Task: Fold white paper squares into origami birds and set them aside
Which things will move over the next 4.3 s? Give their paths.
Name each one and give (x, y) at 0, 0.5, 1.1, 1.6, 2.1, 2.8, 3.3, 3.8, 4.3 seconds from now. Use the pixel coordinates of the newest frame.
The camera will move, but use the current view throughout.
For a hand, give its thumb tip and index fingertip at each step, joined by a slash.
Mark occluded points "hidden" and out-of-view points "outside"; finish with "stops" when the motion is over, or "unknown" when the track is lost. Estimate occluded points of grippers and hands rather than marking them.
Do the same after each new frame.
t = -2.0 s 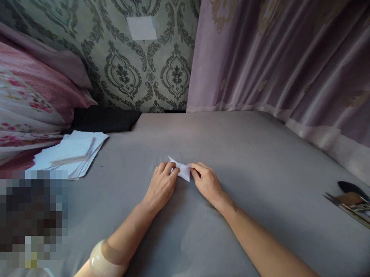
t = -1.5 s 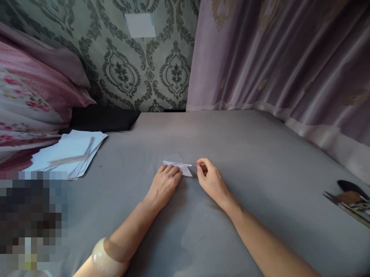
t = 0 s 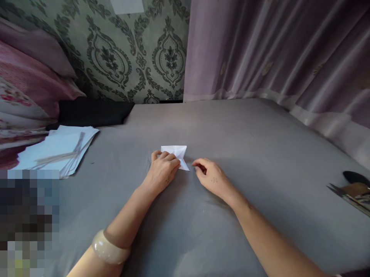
left hand: (180, 163)/(179, 168) (179, 164)/(179, 169) (179, 164)/(179, 168) (179, 164)/(178, 168) (179, 164)/(178, 169) (166, 163)/(170, 161) (165, 163)/(174, 159) (157, 170)/(170, 166) (148, 176)/(159, 178)
right hand: (198, 168)/(190, 166) (198, 175)/(187, 174) (200, 176)/(191, 177) (199, 175)/(189, 175) (198, 171)/(189, 172) (180, 178)/(177, 171) (179, 175)/(176, 166) (183, 169)/(176, 167) (171, 173)/(170, 174)

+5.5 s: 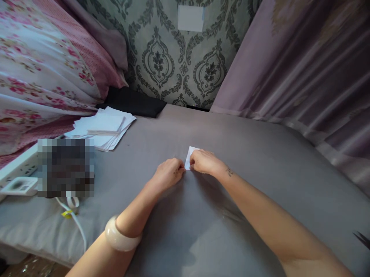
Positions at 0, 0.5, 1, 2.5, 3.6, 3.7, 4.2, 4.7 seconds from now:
left hand: (183, 169)/(183, 173) (176, 169)/(179, 169) (188, 176)/(199, 178) (188, 175)/(189, 177) (176, 164)/(175, 168) stops
right hand: (193, 167)/(192, 167) (194, 168)/(191, 166) (193, 168)/(190, 164) (204, 177)/(195, 170) (194, 181)/(187, 171) (193, 181)/(186, 171) (191, 181)/(185, 172) (189, 182)/(184, 173)

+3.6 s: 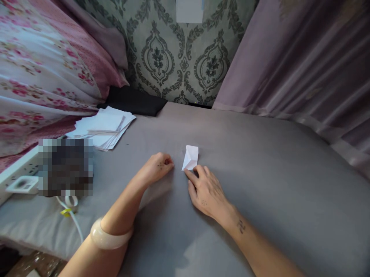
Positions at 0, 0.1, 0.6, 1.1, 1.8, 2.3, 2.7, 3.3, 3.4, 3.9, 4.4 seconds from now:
folded white origami paper: (191, 158) (191, 158) (190, 157) (190, 157) (190, 158) (193, 157) (196, 157) (196, 162) stops
left hand: (174, 164)/(173, 168) (172, 163)/(171, 166) (173, 162)/(171, 166) (174, 161)/(171, 167) (177, 164)/(178, 167) (188, 171)/(191, 174) (191, 176)/(197, 176) (191, 170)/(195, 172) (193, 172)/(195, 175) (195, 175)/(200, 176) (203, 172)/(198, 176)
right hand: (191, 182)/(185, 171) (191, 182)/(184, 171) (188, 182)/(183, 172) (187, 183)/(182, 173) (194, 183)/(188, 175) (198, 174)/(204, 167) (209, 163)/(209, 158) (209, 161)/(208, 153) (212, 163)/(211, 154) (214, 182)/(201, 176) (217, 183)/(206, 179)

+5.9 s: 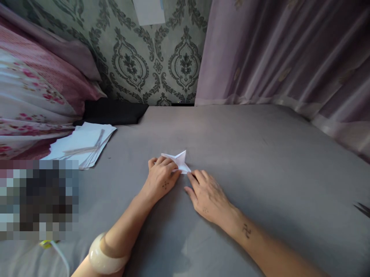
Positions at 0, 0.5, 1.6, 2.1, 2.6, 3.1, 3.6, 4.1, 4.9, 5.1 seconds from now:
folded white origami paper: (178, 162) (179, 162) (180, 162) (189, 163) (186, 165) (182, 164) stops
left hand: (180, 170)/(177, 171) (179, 170)/(179, 166) (177, 166)/(178, 166) (181, 175)/(183, 176) (167, 177)/(177, 179) (166, 179)/(175, 181) (174, 178)/(174, 181) (164, 176)/(170, 176) (178, 183)/(188, 184) (176, 184)/(189, 181)
right hand: (187, 188)/(187, 177) (186, 188)/(186, 179) (178, 187)/(183, 174) (193, 176)/(190, 171) (189, 180)/(185, 181) (183, 172)/(185, 175) (182, 172)/(186, 176) (182, 173)/(185, 175) (207, 167)/(202, 167) (199, 177)/(191, 173)

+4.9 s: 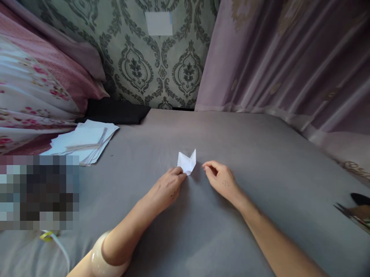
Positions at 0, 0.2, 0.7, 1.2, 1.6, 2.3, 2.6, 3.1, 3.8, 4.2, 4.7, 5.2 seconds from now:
left hand: (180, 181)/(189, 182) (179, 182)/(190, 179) (178, 183)/(185, 188) (172, 179)/(173, 184) (171, 178)/(170, 183) (170, 176)/(169, 181) (171, 175)/(169, 181) (174, 173)/(180, 174) (173, 171)/(183, 166) (182, 172)/(185, 173) (182, 176)/(185, 177) (178, 177)/(182, 179)
right hand: (207, 167)/(202, 167) (200, 175)/(192, 172) (194, 182)/(187, 174) (188, 187)/(182, 177) (183, 189)/(177, 178) (184, 186)/(179, 179) (183, 187)/(179, 181) (190, 175)/(193, 170) (195, 165)/(193, 167) (195, 162)/(190, 161) (204, 176)/(192, 173) (202, 180)/(189, 176)

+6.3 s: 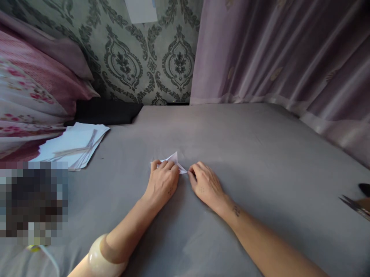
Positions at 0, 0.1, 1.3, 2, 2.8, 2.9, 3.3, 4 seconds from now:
left hand: (177, 171)/(177, 175) (178, 171)/(177, 175) (182, 172)/(184, 175) stops
right hand: (191, 172)/(190, 175) (194, 173)/(192, 175) (196, 178)/(187, 175) (198, 176)/(189, 173) (196, 178)/(188, 175) (197, 177)/(189, 172) (195, 176)/(189, 174) (189, 174)/(188, 175)

